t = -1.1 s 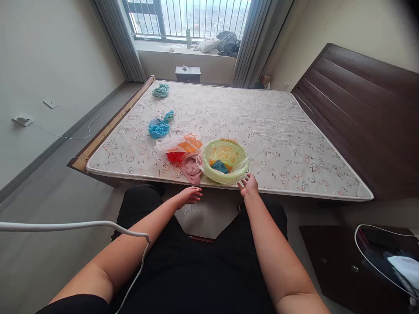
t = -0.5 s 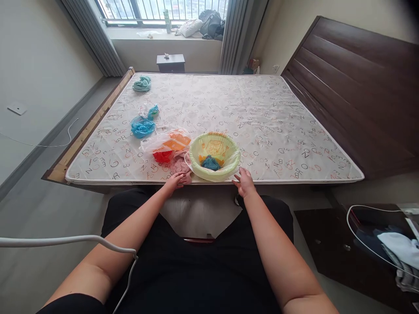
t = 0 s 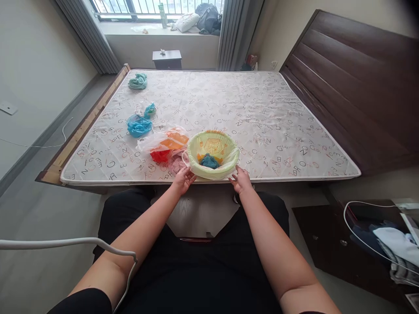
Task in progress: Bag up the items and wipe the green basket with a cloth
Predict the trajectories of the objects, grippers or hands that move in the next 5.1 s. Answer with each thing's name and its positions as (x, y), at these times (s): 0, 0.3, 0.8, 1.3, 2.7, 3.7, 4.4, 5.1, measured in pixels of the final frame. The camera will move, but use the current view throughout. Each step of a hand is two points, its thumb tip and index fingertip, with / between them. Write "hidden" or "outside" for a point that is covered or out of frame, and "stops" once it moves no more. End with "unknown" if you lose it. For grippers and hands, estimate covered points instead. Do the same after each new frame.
white plastic bag with blue contents: (212, 158) (208, 160) (207, 161) (208, 163) (206, 168) (202, 145) (207, 163) (211, 151)
left hand: (190, 167)/(190, 166) (185, 169)/(183, 166) (184, 160)/(179, 156) (182, 155)/(183, 152) (194, 155)/(198, 164) (156, 134)/(172, 137) (201, 134)/(201, 157) (209, 158)/(213, 153)
right hand: (236, 164)/(238, 168) (230, 167)/(235, 167) (242, 160)/(242, 163) (242, 159)/(244, 162) (211, 167)/(215, 170) unknown

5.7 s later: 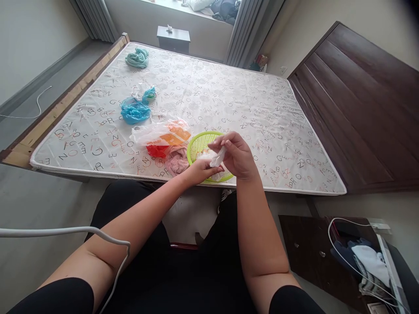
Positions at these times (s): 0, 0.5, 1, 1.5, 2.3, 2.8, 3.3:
left hand: (225, 170)/(221, 171) (214, 154)/(212, 154) (214, 154)/(213, 156) (212, 157)/(213, 157) (206, 152)/(210, 151) (191, 156)/(195, 155) (188, 161)/(188, 163)
right hand: (228, 139)/(222, 144) (221, 149)/(222, 153) (210, 161)/(212, 162) (211, 160)/(210, 154) (226, 139)/(226, 140) (257, 145)/(253, 145) (223, 162)/(228, 147)

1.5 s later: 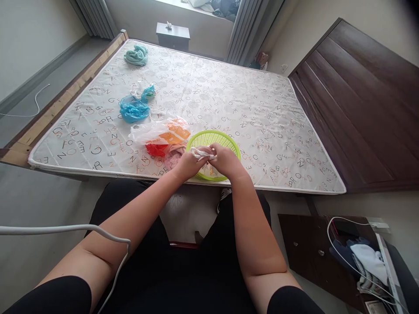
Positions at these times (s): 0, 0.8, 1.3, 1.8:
left hand: (211, 157)/(212, 157) (205, 152)/(209, 150) (191, 155)/(194, 155) (188, 160)/(188, 162)
right hand: (210, 159)/(209, 153) (226, 138)/(226, 140) (257, 144)/(253, 144) (223, 162)/(228, 146)

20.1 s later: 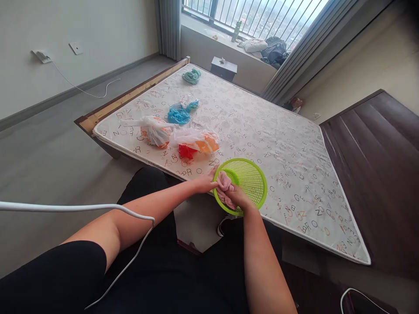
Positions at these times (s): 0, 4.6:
green plastic basket: (240, 186) (248, 180)
pink cloth: (226, 189) (203, 172)
right hand: (220, 187)/(219, 184) (207, 180)/(203, 172)

